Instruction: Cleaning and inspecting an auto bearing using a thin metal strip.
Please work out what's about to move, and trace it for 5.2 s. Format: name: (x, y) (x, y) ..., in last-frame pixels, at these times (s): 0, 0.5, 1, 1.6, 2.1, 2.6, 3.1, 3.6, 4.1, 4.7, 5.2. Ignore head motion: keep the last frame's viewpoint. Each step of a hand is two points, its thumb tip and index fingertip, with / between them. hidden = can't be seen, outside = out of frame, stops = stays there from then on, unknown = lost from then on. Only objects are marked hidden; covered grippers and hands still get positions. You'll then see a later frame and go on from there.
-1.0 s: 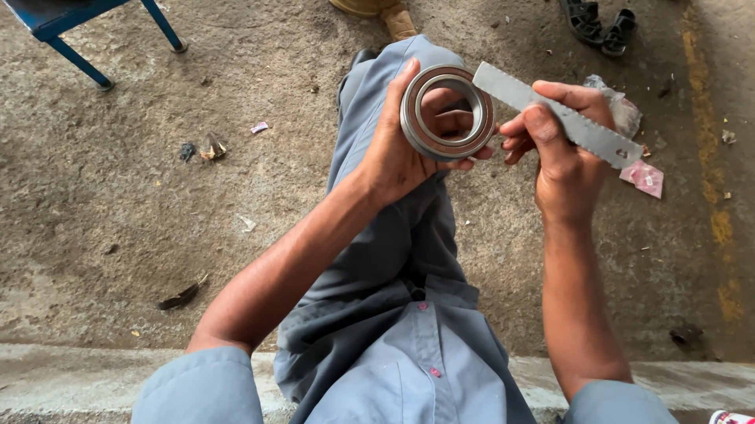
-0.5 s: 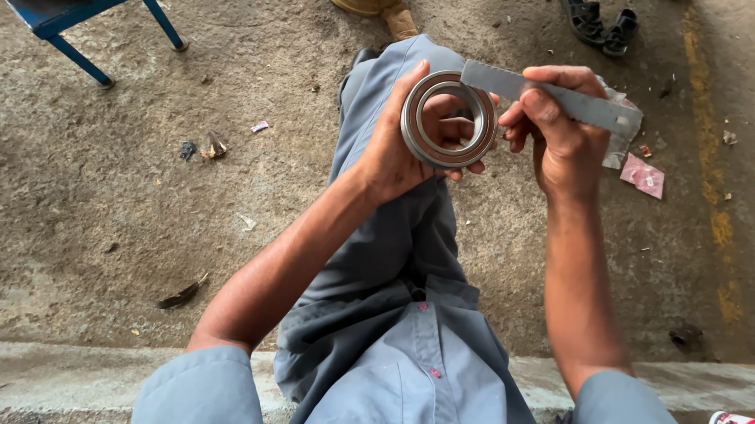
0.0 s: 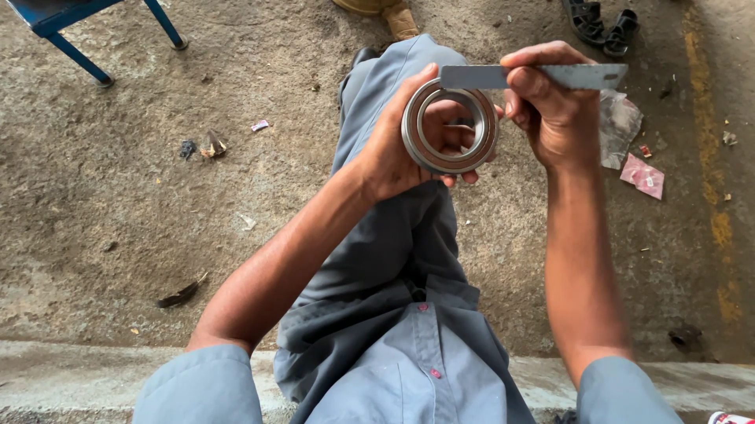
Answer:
round steel bearing: (449, 127) (454, 131) (448, 9) outside outside outside outside outside outside outside outside
thin flat metal strip: (533, 78) (544, 59) (658, 5) outside outside outside outside outside outside outside outside
left hand: (422, 63)/(498, 117) (432, 64)/(502, 123) outside outside outside outside outside outside outside outside outside
right hand: (521, 72)/(514, 68) (542, 61)/(523, 61) outside/(661, 5) outside outside outside outside outside outside outside outside

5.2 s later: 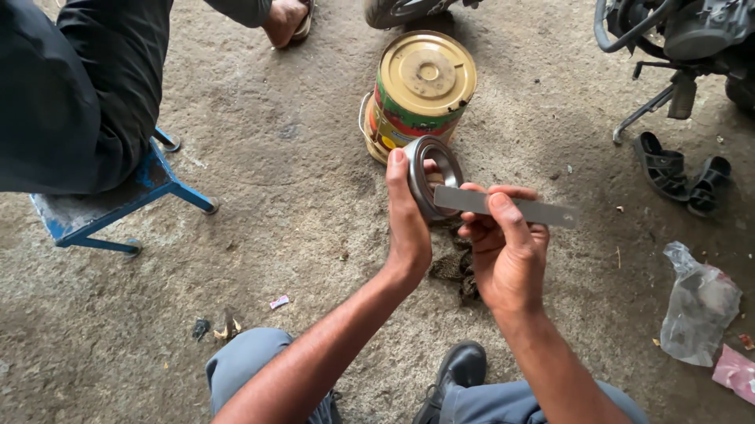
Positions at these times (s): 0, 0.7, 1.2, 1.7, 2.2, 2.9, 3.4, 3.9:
round steel bearing: (434, 178) (448, 195) (447, 189) (440, 188) (432, 181) (450, 197) (463, 204) (402, 220)
thin flat metal strip: (505, 207) (502, 200) (546, 195) (560, 196) (549, 199) (540, 194) (557, 199) (545, 185)
left hand: (390, 158)/(428, 160) (427, 183)/(437, 151) (404, 155)/(468, 151) (397, 154)/(464, 150) (385, 147)/(450, 134) (417, 168)/(469, 151) (457, 189)/(480, 164) (367, 195)/(416, 181)
right hand: (501, 198)/(498, 189) (509, 194)/(505, 191) (534, 188)/(536, 174) (556, 186)/(547, 179) (539, 191)/(530, 184) (540, 183)/(533, 182) (545, 189)/(540, 183) (537, 177)/(523, 174)

